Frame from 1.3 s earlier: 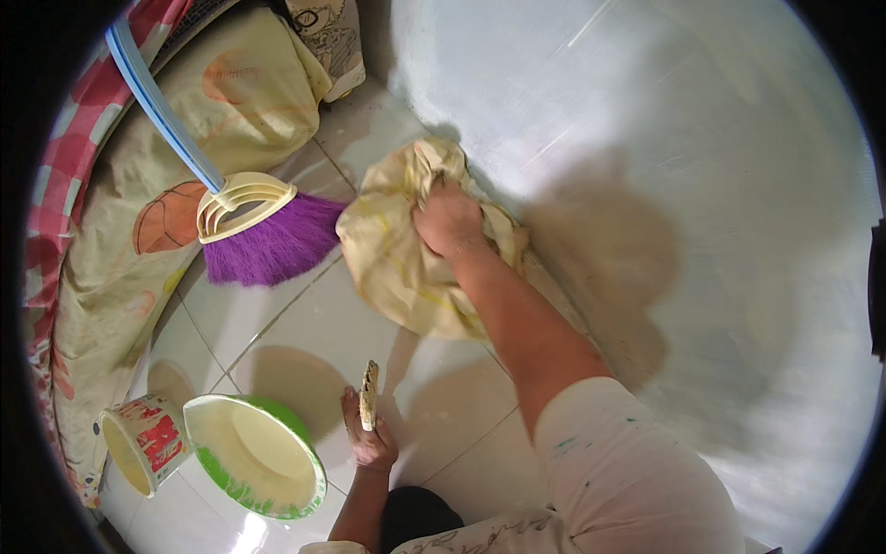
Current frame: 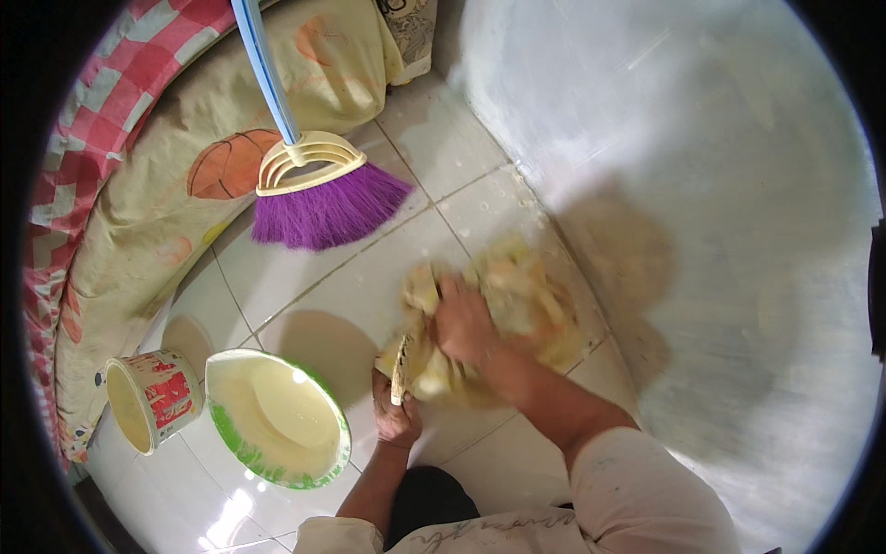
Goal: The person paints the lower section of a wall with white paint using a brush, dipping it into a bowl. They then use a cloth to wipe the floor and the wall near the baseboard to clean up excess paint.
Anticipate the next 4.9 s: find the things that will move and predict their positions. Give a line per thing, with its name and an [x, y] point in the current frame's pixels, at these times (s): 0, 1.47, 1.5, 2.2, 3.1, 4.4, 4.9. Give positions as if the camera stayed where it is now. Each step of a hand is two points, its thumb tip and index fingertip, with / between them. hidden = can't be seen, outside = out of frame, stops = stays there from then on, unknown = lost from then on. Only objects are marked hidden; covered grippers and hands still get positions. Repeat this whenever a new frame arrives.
yellow cloth: [485, 325] [494, 326] [497, 336] [458, 220] [515, 350] [506, 329] [563, 429]
paintbrush: [400, 371] [404, 373] [402, 375] [411, 379] [404, 383] [394, 357] [398, 345]
right hand: [431, 312]/[435, 294] [449, 301]/[456, 287] [453, 312]/[458, 295] [432, 170]/[433, 164] [499, 323]/[501, 302] [517, 278]/[522, 278] [578, 396]/[579, 397]

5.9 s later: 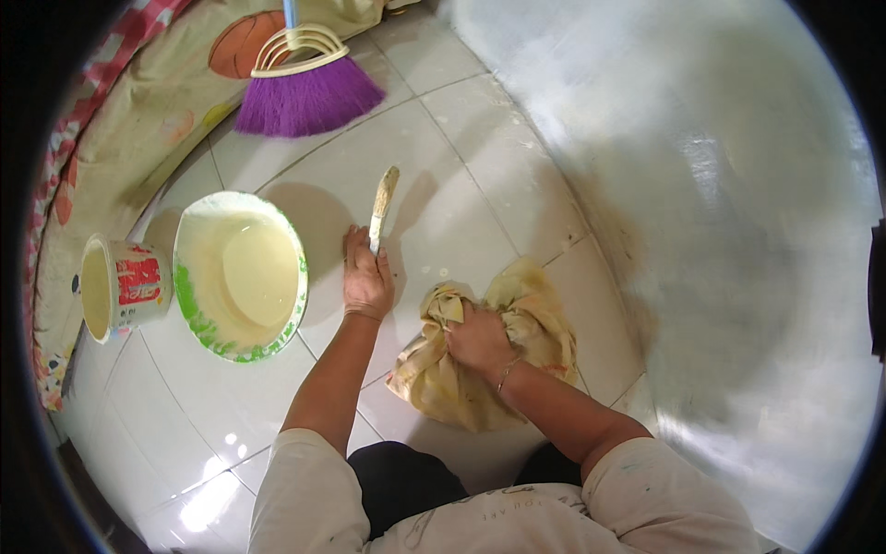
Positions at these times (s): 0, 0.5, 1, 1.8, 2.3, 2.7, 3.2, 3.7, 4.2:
yellow cloth: [482, 352] [495, 359] [491, 348] [495, 346] [500, 354] stops
right hand: [448, 328]/[453, 320] [462, 342]/[468, 335] [462, 329]/[465, 324] [431, 330]/[435, 315] [441, 283]/[441, 279] [448, 269]/[454, 266] [437, 271]/[441, 265] [445, 254]/[450, 251] [463, 334]/[462, 316]

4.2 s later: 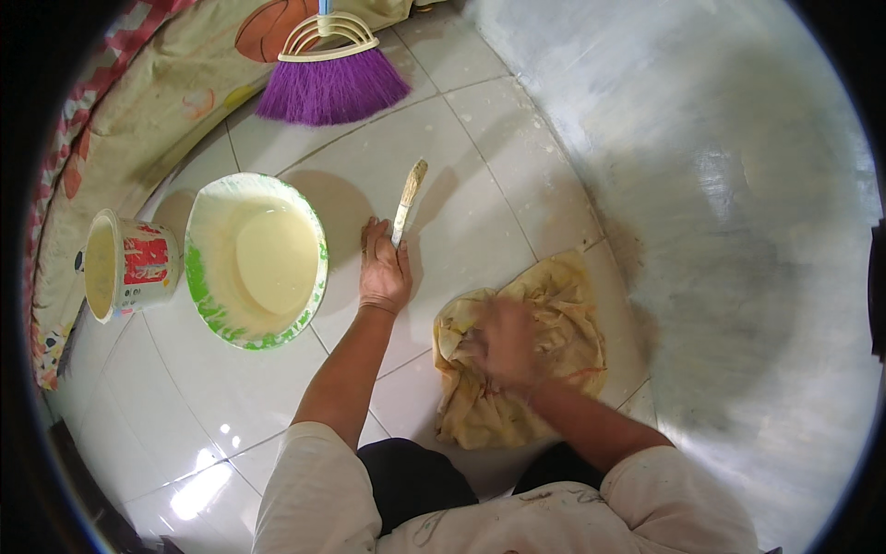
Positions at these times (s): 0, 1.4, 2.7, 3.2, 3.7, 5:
yellow cloth: [518, 352] [514, 308] [567, 347] [576, 354] [514, 218] [532, 219]
right hand: [479, 333]/[479, 315] [493, 257]/[495, 239] [576, 289]/[583, 284] [585, 302]/[590, 296] [525, 155]/[526, 159] [539, 156]/[542, 158]

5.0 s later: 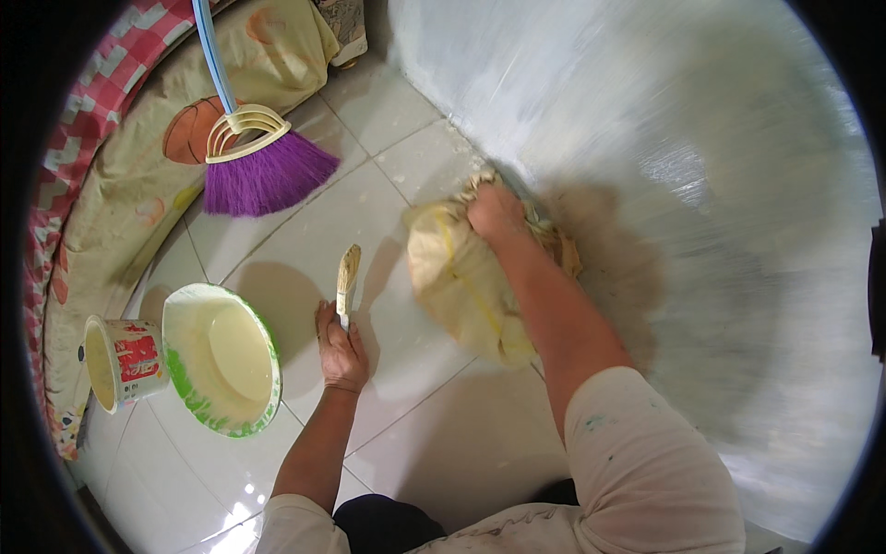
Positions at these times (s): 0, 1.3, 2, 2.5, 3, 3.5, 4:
yellow cloth: [482, 270] [502, 396] [565, 398] [516, 329] [506, 336] [572, 431] [537, 439]
right hand: [477, 202]/[482, 202] [477, 358]/[482, 349] [568, 344]/[578, 332] [521, 266]/[526, 265] [505, 268]/[515, 262] [589, 395]/[602, 388] [539, 406]/[548, 395]

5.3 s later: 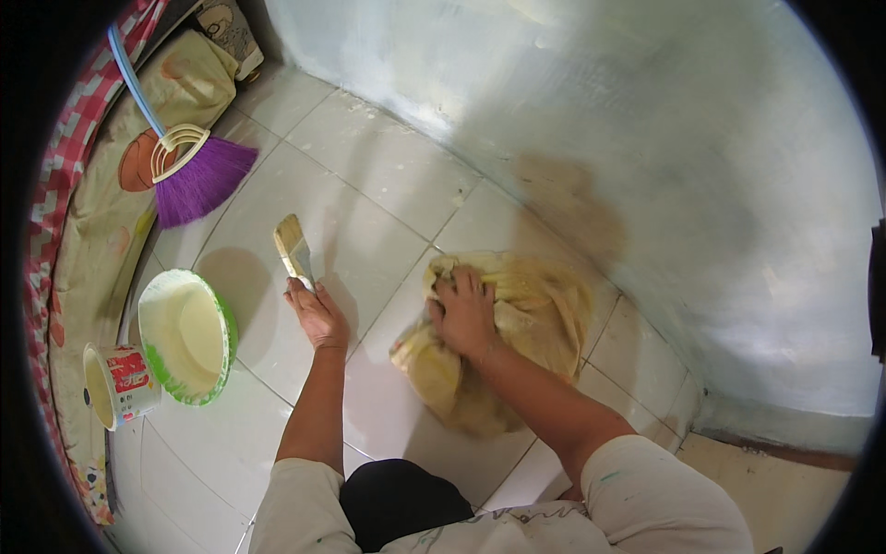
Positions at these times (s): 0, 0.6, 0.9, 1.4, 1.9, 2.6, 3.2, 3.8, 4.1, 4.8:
yellow cloth: [496, 338] [465, 321] [465, 321] [474, 286] [477, 271] [475, 284] [468, 297] [486, 364] [489, 372] [470, 326]
paintbrush: [293, 252] [305, 251] [310, 250] [313, 250] [314, 249] [308, 255] [307, 258] [303, 257] [303, 256] [311, 251]
right hand: [436, 308]/[448, 282] [461, 205]/[462, 200] [460, 212]/[465, 197] [455, 224]/[464, 205] [461, 212]/[465, 206] [459, 217]/[462, 214] [452, 231]/[455, 229] [459, 323]/[462, 297] [457, 343]/[466, 317] [438, 275]/[435, 251]

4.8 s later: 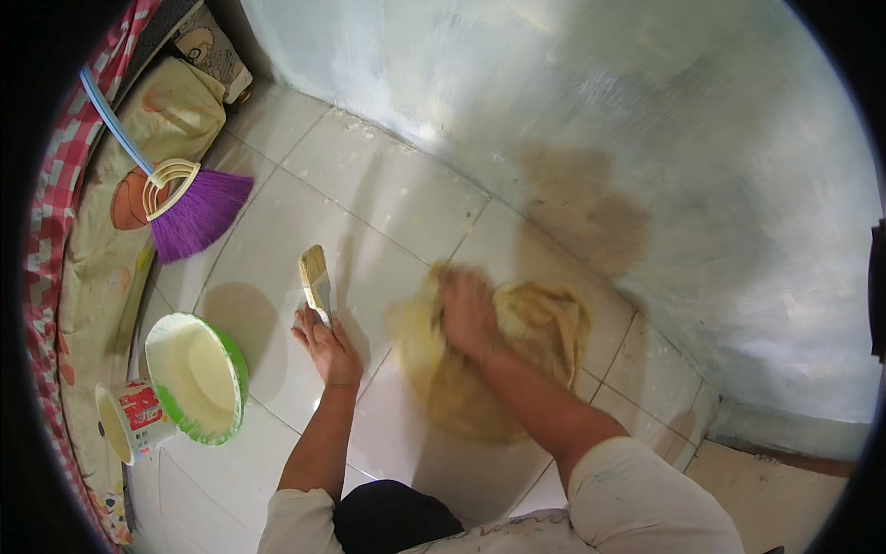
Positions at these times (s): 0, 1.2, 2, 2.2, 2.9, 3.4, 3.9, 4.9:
yellow cloth: [485, 352] [466, 312] [479, 297] [474, 340] [471, 321] [452, 336] [425, 282] [575, 389]
right hand: [449, 303]/[445, 278] [461, 245]/[463, 236] [471, 230]/[475, 221] [465, 264]/[466, 252] [466, 255]/[465, 238] [431, 285]/[430, 254] [398, 230]/[403, 199] [600, 350]/[608, 331]

